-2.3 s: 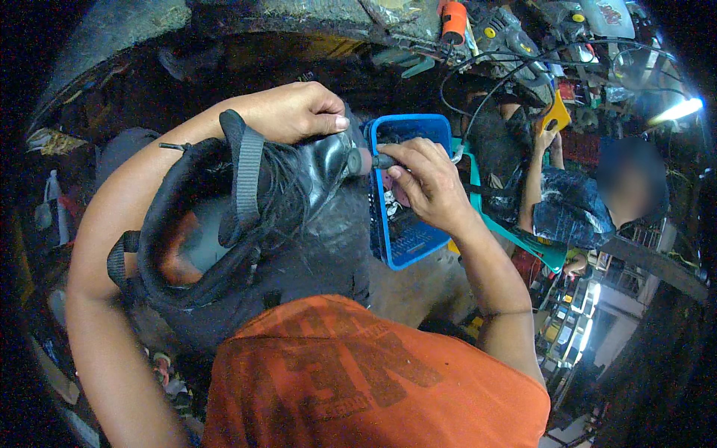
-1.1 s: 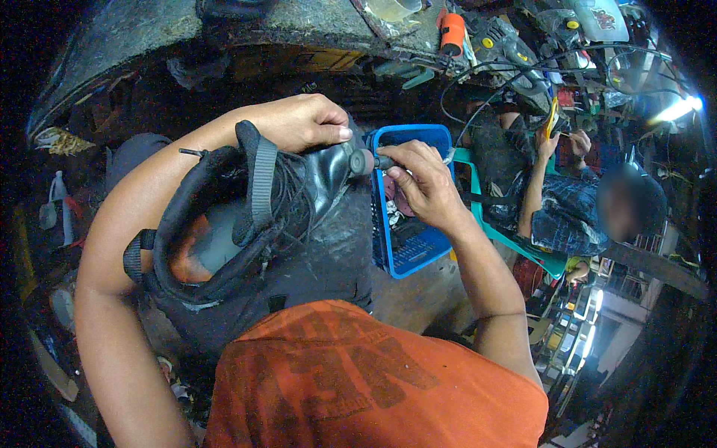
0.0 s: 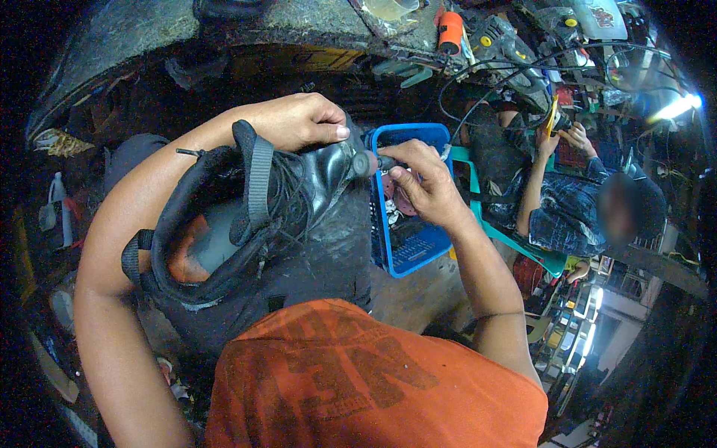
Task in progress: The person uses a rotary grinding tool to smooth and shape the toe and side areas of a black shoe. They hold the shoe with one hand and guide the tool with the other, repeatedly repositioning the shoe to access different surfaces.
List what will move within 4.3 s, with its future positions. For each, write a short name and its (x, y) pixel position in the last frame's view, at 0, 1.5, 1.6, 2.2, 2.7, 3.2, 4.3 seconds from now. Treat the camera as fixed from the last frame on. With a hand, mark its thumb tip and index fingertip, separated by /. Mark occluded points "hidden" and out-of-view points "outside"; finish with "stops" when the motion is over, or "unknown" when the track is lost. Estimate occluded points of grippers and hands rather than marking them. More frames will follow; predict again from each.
black lace-up boot: (255, 207) (257, 208) (259, 209) (260, 212) (271, 240) (268, 228) (259, 241)
corded rotary grinding tool: (383, 162) (390, 162) (390, 158) (378, 151) (447, 159) (438, 151) (432, 189)
left hand: (349, 135)/(329, 144) (341, 142)/(338, 141) (330, 144)/(338, 129) (332, 148)/(338, 131) (344, 177)/(358, 161) (310, 203)/(354, 175) (327, 190)/(340, 176)
right hand: (386, 173)/(379, 153) (391, 174)/(382, 155) (396, 168)/(390, 147) (393, 158)/(382, 138) (446, 168)/(445, 147) (437, 164)/(439, 145) (435, 200)/(432, 179)

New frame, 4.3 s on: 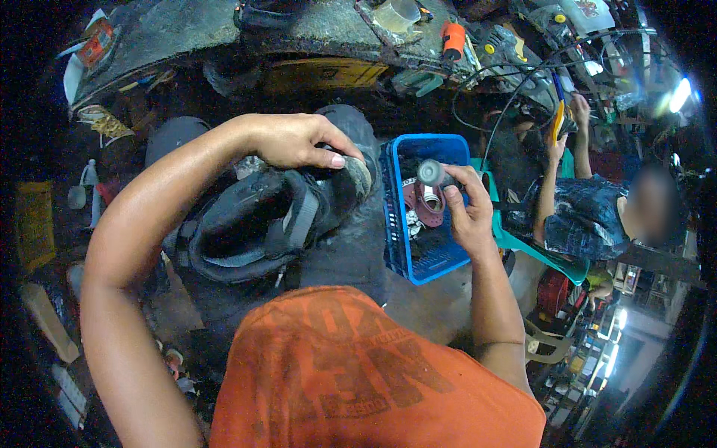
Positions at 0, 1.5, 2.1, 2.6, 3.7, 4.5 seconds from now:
black lace-up boot: (280, 215) (300, 185) (294, 191) stops
corded rotary grinding tool: (440, 176) (413, 165) (411, 166) (442, 158) (412, 164) (413, 162)
left hand: (344, 171)/(357, 164) (382, 156)/(364, 151) (379, 160)/(359, 154) (373, 159)/(358, 154) (364, 164)/(353, 151) (369, 157)/(354, 151)
right hand: (443, 186)/(440, 167) (423, 173)/(416, 156) (424, 175)/(415, 158) (448, 169)/(444, 150) (426, 172)/(416, 155) (428, 171)/(418, 154)

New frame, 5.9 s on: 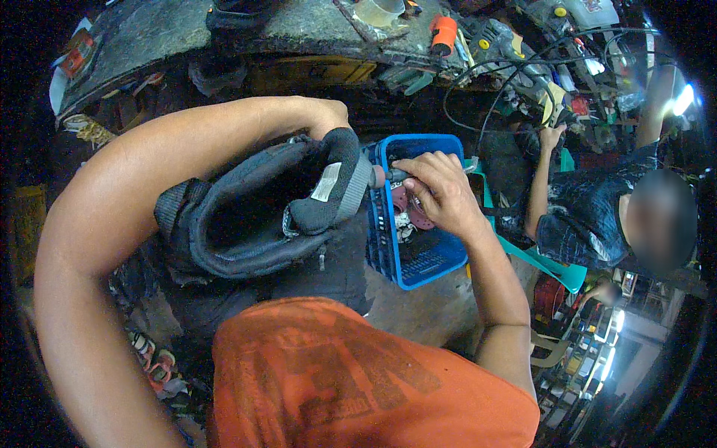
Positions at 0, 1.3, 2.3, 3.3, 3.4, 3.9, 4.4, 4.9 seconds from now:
corded rotary grinding tool: (394, 175) (395, 171) (398, 177) (396, 178) (395, 182) (396, 183) (397, 173) (393, 193)
right hand: (408, 183)/(400, 165) (404, 181)/(397, 163) (406, 187)/(400, 169) (405, 186)/(397, 169) (405, 190)/(397, 172) (405, 195)/(397, 176) (404, 182)/(398, 165) (402, 200)/(393, 184)

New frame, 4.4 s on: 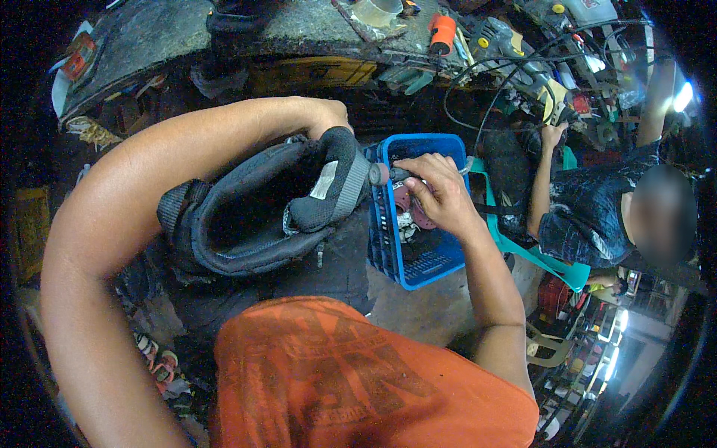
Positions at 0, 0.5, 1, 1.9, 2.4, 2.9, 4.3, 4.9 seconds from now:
black lace-up boot: (271, 204) (270, 205) (267, 208) (265, 228) (256, 230) (247, 235) (239, 240) (269, 209)
corded rotary grinding tool: (398, 174) (394, 193) (397, 183) (404, 185) (377, 167) (364, 158) (455, 148) (463, 164)
left hand: (346, 170)/(336, 155) (348, 171)/(337, 159) (352, 168)/(337, 157) (329, 172)/(338, 161) (295, 183)/(307, 152) (255, 167)/(271, 147) (274, 185)/(289, 165) (147, 260)/(141, 205)
right hand: (405, 182)/(399, 166) (402, 201)/(394, 184) (403, 192)/(395, 175) (414, 199)/(403, 174) (386, 175)/(375, 156) (371, 165)/(360, 147) (454, 161)/(452, 144) (462, 175)/(462, 159)

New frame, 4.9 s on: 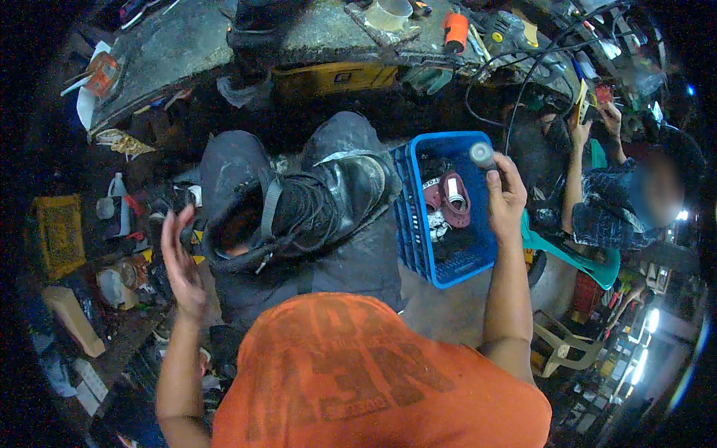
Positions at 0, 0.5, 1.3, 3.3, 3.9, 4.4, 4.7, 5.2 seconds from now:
black lace-up boot: (300, 208) (277, 151) (282, 163) (313, 202) stops
corded rotary grinding tool: (486, 159) (462, 149) (451, 140) (413, 165) stops
left hand: (182, 255)/(175, 207) (213, 157)/(189, 104) (224, 161)/(213, 165) (260, 243)/(259, 218) (262, 242)/(259, 217) (260, 236)/(257, 215) stops
right hand: (486, 169)/(486, 154) (465, 162)/(461, 144) (454, 154)/(449, 134) (428, 172)/(417, 155) (427, 172)/(416, 156) (424, 174)/(414, 159) (423, 179)/(415, 163) (423, 175)/(412, 158)

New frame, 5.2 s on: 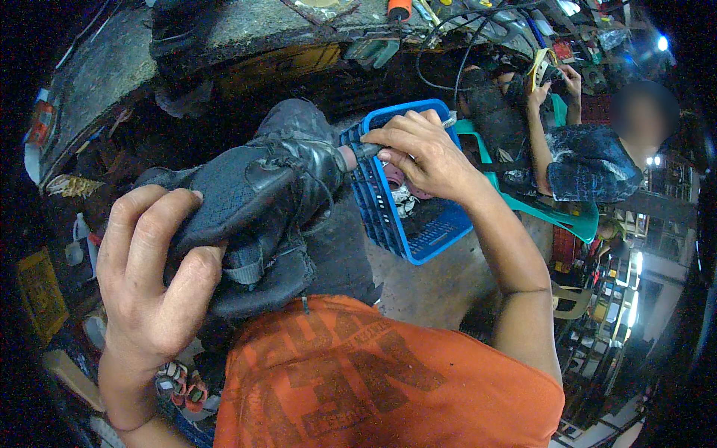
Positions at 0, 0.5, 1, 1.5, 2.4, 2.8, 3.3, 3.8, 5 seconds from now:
black lace-up boot: (258, 213) (259, 216) (259, 220) (259, 219) (248, 200) (249, 203) (249, 197) (252, 196) (243, 191)
corded rotary grinding tool: (365, 151) (364, 157) (372, 158) (364, 164) (360, 173) (361, 155) (364, 146) (364, 152) (371, 166)
left hand: (204, 271)/(192, 248) (210, 270)/(199, 250) (208, 265)/(196, 244) (207, 265)/(196, 243) (179, 237)/(168, 211) (180, 240)/(171, 217) (188, 246)/(177, 225) (189, 244)/(178, 221) (182, 227)/(172, 208)
right hand: (380, 157)/(364, 139) (378, 162)/(365, 146) (382, 166)/(372, 151) (378, 170)/(366, 154) (369, 177)/(356, 163) (371, 160)/(359, 146) (374, 153)/(363, 136) (375, 158)/(363, 140) (382, 168)/(369, 154)

